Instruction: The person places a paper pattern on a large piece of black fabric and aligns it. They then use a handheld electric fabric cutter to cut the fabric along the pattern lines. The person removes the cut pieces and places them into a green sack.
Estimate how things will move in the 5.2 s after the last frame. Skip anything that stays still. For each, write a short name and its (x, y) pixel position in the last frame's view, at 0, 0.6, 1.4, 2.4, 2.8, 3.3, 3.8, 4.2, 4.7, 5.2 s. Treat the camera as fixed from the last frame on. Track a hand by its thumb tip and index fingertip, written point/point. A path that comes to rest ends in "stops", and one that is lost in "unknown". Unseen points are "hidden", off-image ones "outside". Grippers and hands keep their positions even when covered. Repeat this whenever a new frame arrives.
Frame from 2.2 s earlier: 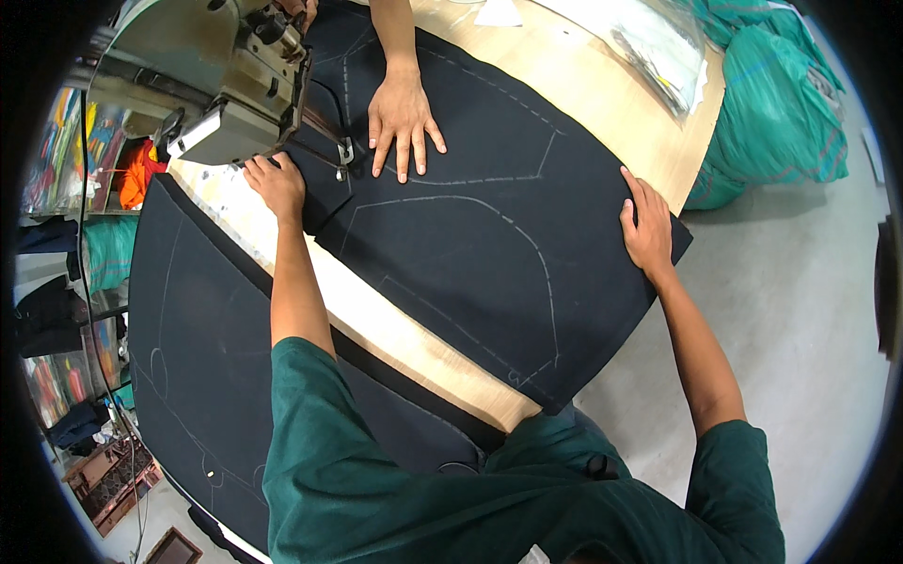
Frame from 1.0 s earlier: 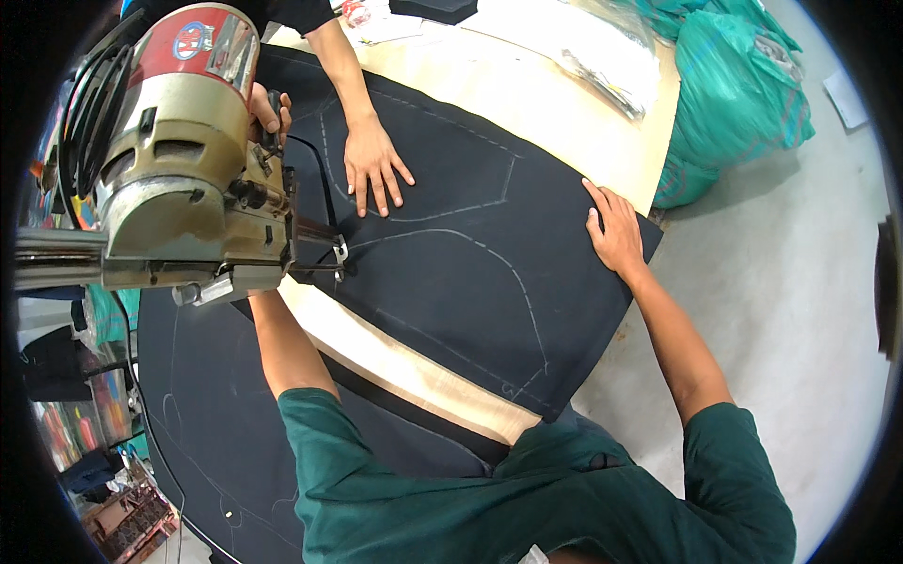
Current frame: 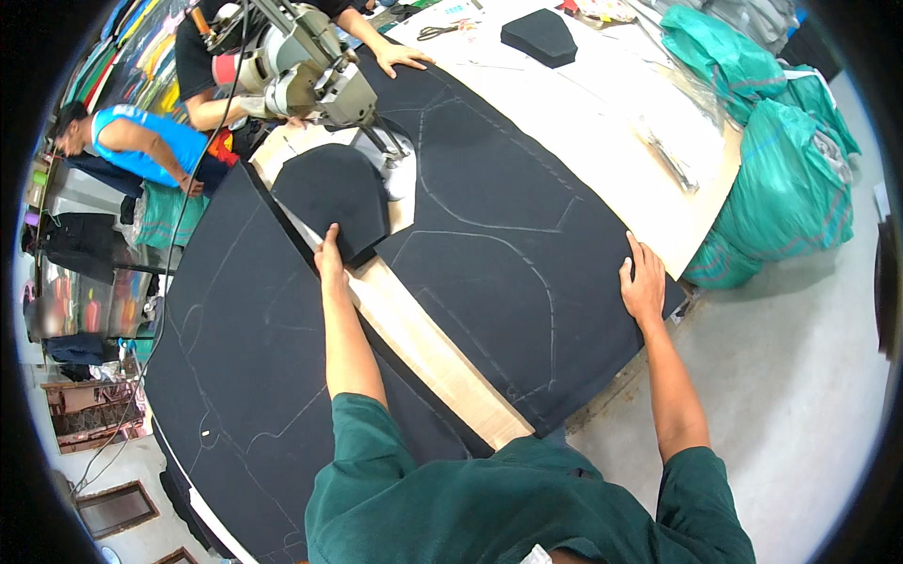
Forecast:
rounded stack of cut black fabric panels: (332, 197) (331, 214) (401, 312) (737, 220) hidden hidden hidden hidden hidden hidden
left hand: (335, 223)/(336, 233) (319, 240)/(330, 240) (349, 318)/(363, 305) (754, 267)/(718, 255) (636, 232)/(620, 219) (632, 246)/(622, 234) (631, 255)/(626, 247) (630, 259)/(628, 252) stops
right hand: (629, 262)/(632, 235) (623, 262)/(630, 234) (593, 326)/(579, 318) unknown

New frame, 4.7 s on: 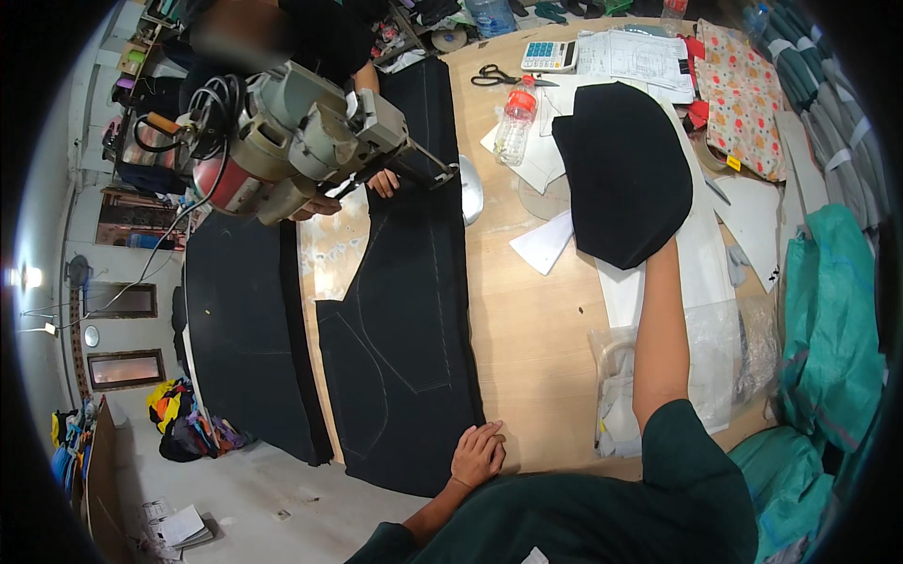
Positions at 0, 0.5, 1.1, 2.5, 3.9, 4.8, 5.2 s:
rounded stack of cut black fabric panels: hidden hidden hidden (668, 289) (655, 286) (642, 293) (642, 293)
left hand: (499, 444)/(502, 438) (499, 446)/(502, 441) (497, 445)/(499, 441) (614, 317)/(599, 311) (585, 330)/(572, 288) (554, 382)/(552, 351) (555, 399)/(545, 359)

